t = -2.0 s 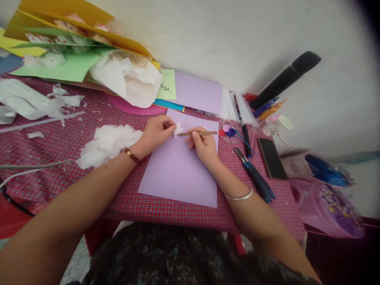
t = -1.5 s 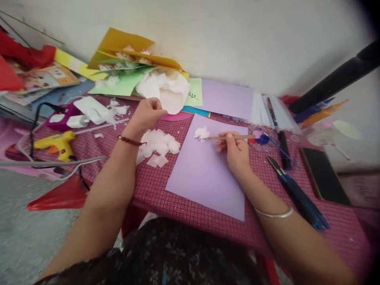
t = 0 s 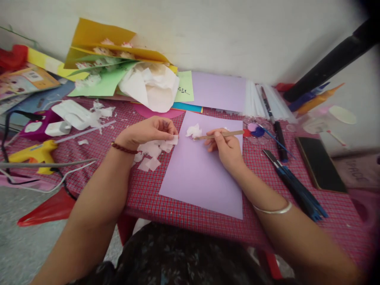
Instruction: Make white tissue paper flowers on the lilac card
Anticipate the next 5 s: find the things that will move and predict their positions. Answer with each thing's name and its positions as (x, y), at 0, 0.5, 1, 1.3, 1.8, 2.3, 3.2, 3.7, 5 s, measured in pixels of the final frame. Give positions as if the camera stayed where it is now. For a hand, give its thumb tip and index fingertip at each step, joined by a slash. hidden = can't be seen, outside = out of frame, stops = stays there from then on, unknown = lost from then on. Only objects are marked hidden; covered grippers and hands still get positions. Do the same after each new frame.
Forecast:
thin wooden stick: (220, 135) (222, 133) (220, 134) (213, 138) (213, 140) (205, 142) (218, 137) stops
small white tissue square: (173, 140) (191, 135) (194, 135) (194, 136) (194, 136) hidden hidden hidden hidden
small white tissue square: hidden hidden hidden hidden hidden hidden (169, 136) (171, 137) (199, 135)
left hand: (175, 140)/(170, 137) (189, 139)/(188, 134) (189, 134)/(190, 135) (189, 133)/(190, 134) (189, 133)/(190, 133) (184, 126)/(185, 126) (168, 136)/(168, 134) (169, 139)/(170, 137) (197, 133)/(198, 136)
right hand: (215, 129)/(209, 136) (221, 126)/(213, 132) (218, 130)/(209, 134) (207, 136)/(201, 137) (206, 139)/(198, 138) (202, 143)/(194, 141) (213, 134)/(206, 136) (207, 137)/(202, 140) (209, 137)/(203, 139)

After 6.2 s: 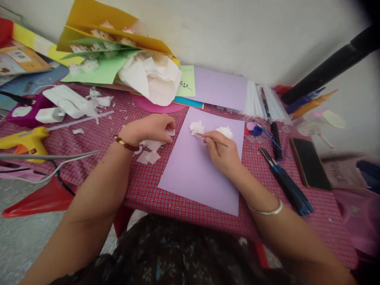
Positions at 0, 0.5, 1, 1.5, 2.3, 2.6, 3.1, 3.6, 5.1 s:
thin wooden stick: (211, 139) (224, 133) (213, 143) (221, 137) (224, 136) (219, 140) (201, 150) (231, 134) (215, 141)
small white tissue square: (172, 133) (170, 124) (181, 122) (187, 136) (196, 139) (196, 138) hidden hidden hidden
left hand: (170, 139)/(170, 133) (170, 125)/(168, 127) (179, 122)/(178, 122) (184, 136)/(186, 139) (191, 136)/(195, 138) (191, 134)/(194, 136) (184, 126)/(191, 127) (179, 119)/(183, 118) (196, 133)/(190, 131)
right hand: (208, 139)/(201, 138) (220, 128)/(215, 135) (206, 142)/(201, 143) (213, 136)/(208, 138) (218, 133)/(212, 136) (212, 137)/(206, 139) (200, 149)/(194, 152) (225, 129)/(219, 134) (213, 142)/(206, 141)

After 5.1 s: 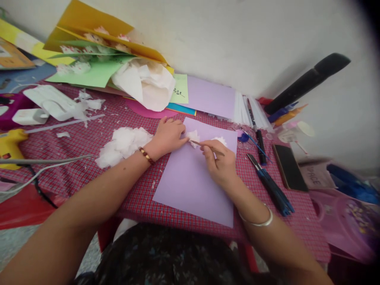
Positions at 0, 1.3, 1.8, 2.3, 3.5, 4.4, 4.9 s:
thin wooden stick: (207, 147) (217, 144) (216, 144) (217, 144) (206, 147) (212, 147) (208, 146)
small white tissue square: hidden (161, 127) (162, 128) (179, 130) (191, 143) hidden hidden
left hand: (189, 138)/(183, 136) (162, 123)/(159, 123) (166, 129)/(158, 131) (179, 128)/(171, 129) (187, 138)/(187, 138) (171, 134)/(175, 134) (146, 171)/(149, 164)
right hand: (205, 148)/(198, 146) (212, 140)/(207, 146) (212, 140)/(206, 146) (211, 140)/(206, 144) (201, 146)/(195, 147) (208, 140)/(204, 148) (205, 138)/(201, 146)

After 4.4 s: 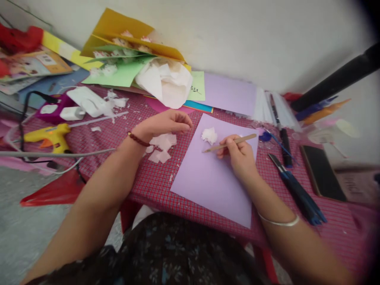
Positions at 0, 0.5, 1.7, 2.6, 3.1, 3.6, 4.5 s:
thin wooden stick: (230, 143) (225, 143) (233, 140) (230, 141) (217, 148) (242, 141) (227, 143)
small white tissue square: hidden (165, 154) (203, 128) (209, 139) hidden hidden hidden
left hand: (188, 129)/(191, 130) (163, 164)/(166, 158) (204, 127)/(201, 126) (208, 137)/(206, 136) (204, 129)/(203, 134) (202, 126)/(203, 128) (151, 150)/(154, 154)
right hand: (226, 136)/(221, 144) (223, 135)/(218, 143) (229, 137)/(222, 140) (227, 138)/(219, 142) (216, 146)/(211, 148) (240, 133)/(232, 140) (225, 134)/(221, 143)

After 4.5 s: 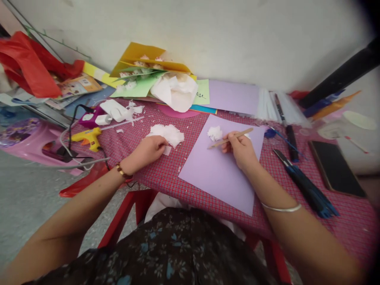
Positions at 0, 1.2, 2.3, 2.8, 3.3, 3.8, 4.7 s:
thin wooden stick: (230, 139) (238, 135) (237, 134) (231, 137) (220, 145) (220, 145) (267, 136)
lilac card with white tissue flowers: (226, 162) (226, 162) (226, 162) (226, 162) (218, 158) (219, 160) (221, 154)
small white tissue square: (167, 150) (210, 124) (212, 135) (214, 135) hidden hidden hidden
left hand: (164, 147)/(166, 150) (208, 124)/(205, 123) (209, 134)/(209, 135) (209, 134)/(210, 134) (206, 129)/(210, 131) (205, 133)/(211, 128) (205, 139)/(209, 143)
right hand: (228, 131)/(225, 139) (235, 130)/(230, 135) (237, 128)/(232, 132) (229, 134)/(224, 137) (220, 147)/(214, 149) (220, 147)/(214, 147) (263, 130)/(258, 132)

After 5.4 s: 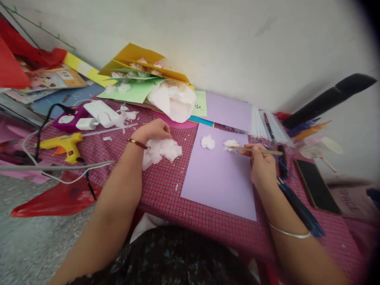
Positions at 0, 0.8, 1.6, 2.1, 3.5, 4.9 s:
thin wooden stick: (256, 150) (233, 155) (230, 150) (231, 152) (216, 163) (222, 159)
small white tissue square: hidden (196, 149) (207, 146) (208, 145) hidden hidden
left hand: (170, 138)/(167, 139) (198, 149)/(198, 148) (202, 146)/(204, 144) (204, 145)/(204, 144) (173, 125)/(171, 128) (197, 143)/(198, 143)
right hand: (255, 145)/(246, 147) (228, 153)/(224, 152) (226, 149)/(220, 146) (229, 151)/(225, 150) (216, 165)/(207, 163) (220, 160)/(212, 156)

